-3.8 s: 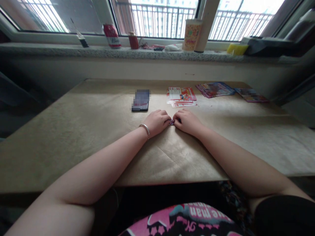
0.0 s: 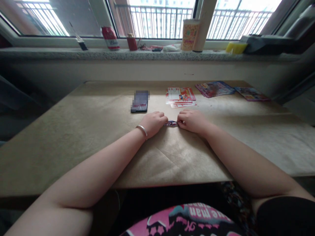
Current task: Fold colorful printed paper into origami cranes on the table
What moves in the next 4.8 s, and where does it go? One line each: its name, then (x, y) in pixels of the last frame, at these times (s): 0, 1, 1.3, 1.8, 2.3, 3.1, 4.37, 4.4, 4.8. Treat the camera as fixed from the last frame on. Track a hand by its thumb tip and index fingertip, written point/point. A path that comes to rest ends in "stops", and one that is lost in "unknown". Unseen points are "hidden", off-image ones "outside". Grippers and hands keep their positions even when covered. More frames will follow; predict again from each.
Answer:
left hand: (166, 123)/(164, 123) (160, 121)/(160, 123) (162, 122)/(162, 123) (169, 127)/(171, 126) (167, 123)/(168, 123) (167, 125)/(168, 126) (170, 127)/(172, 127) stops
right hand: (179, 122)/(180, 123) (184, 121)/(183, 121) (177, 123)/(176, 122) (174, 122)/(174, 122) (173, 121)/(172, 122) (173, 124)/(173, 125) (175, 123)/(176, 124) stops

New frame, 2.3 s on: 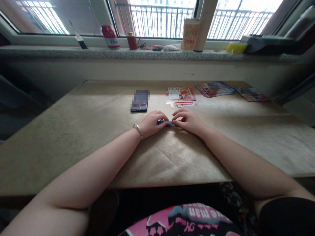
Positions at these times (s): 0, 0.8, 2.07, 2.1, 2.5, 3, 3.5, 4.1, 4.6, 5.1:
left hand: (167, 123)/(168, 123) (167, 124)/(168, 125) (170, 127)/(172, 127) (170, 127)/(172, 127) (169, 127)/(173, 126) (171, 134)/(177, 127) (170, 134)/(176, 127) (170, 134)/(176, 126) (172, 135)/(173, 125) (168, 129)/(170, 127)
right hand: (173, 121)/(172, 122) (173, 124)/(173, 125) (175, 123)/(176, 124) (175, 123)/(176, 124) (176, 123)/(176, 124) (177, 121)/(176, 121) (179, 118)/(176, 117) (180, 117)/(177, 115) (178, 121)/(175, 122) (176, 127)/(176, 127)

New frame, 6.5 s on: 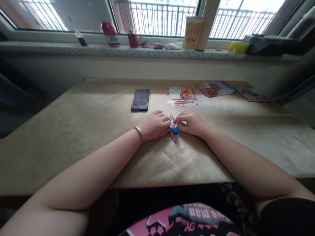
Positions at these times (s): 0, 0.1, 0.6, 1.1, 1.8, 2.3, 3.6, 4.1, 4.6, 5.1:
left hand: (171, 129)/(167, 127) (171, 129)/(167, 127) (170, 126)/(166, 127) (170, 125)/(168, 126) (169, 124)/(168, 126) (170, 125)/(167, 125) (170, 125)/(170, 118) (170, 126)/(170, 126) (170, 124)/(169, 127) (170, 124)/(167, 126)
right hand: (178, 126)/(176, 127) (178, 126)/(176, 127) (177, 127)/(175, 128) (176, 127)/(174, 127) (175, 124)/(176, 126) (174, 122)/(177, 125) (175, 120)/(177, 123) (176, 127)/(174, 126) (173, 123)/(176, 127) (173, 123)/(176, 124)

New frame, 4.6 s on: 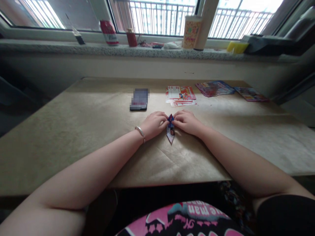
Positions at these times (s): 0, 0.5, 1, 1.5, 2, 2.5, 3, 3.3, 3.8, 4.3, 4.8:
left hand: (169, 123)/(168, 127) (169, 123)/(165, 125) (170, 123)/(169, 122) (170, 123)/(168, 122) (169, 124)/(167, 124) (168, 124)/(168, 119) (168, 124)/(168, 115) (168, 125)/(169, 118) (168, 124)/(165, 119) (166, 122)/(169, 123) (170, 127)/(169, 125)
right hand: (172, 123)/(174, 126) (172, 122)/(174, 123) (171, 122)/(172, 117) (170, 122)/(171, 119) (170, 124)/(169, 119) (169, 125)/(169, 119) (169, 126)/(172, 118) (170, 125)/(172, 119) (172, 123)/(170, 123) (173, 125)/(173, 124) (174, 128)/(173, 125)

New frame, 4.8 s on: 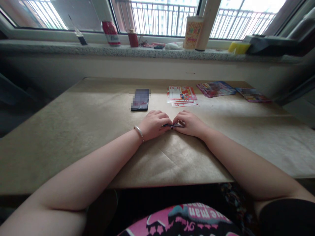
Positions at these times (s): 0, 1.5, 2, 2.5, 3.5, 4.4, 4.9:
folded colorful origami paper: (172, 127) (172, 125) (172, 125) (172, 121) (171, 120) (172, 122) (172, 124)
right hand: (175, 128)/(174, 126) (176, 126)/(173, 128) (175, 127)/(175, 126) (173, 124)/(173, 126) (173, 121)/(176, 124) (173, 122)/(173, 120) (174, 122)/(172, 119)

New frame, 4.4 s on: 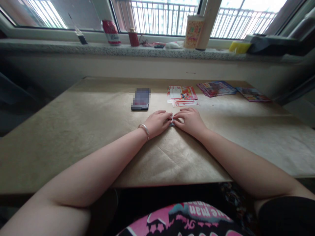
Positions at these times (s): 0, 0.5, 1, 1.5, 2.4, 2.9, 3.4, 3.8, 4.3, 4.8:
left hand: (171, 122)/(172, 120) (172, 122)/(171, 119) (172, 123)/(170, 119) (172, 124)/(170, 120) (171, 126)/(172, 127) (171, 127)/(171, 129) (168, 127)/(172, 126) (167, 126)/(172, 125) (166, 123)/(166, 124) (167, 122)/(165, 123)

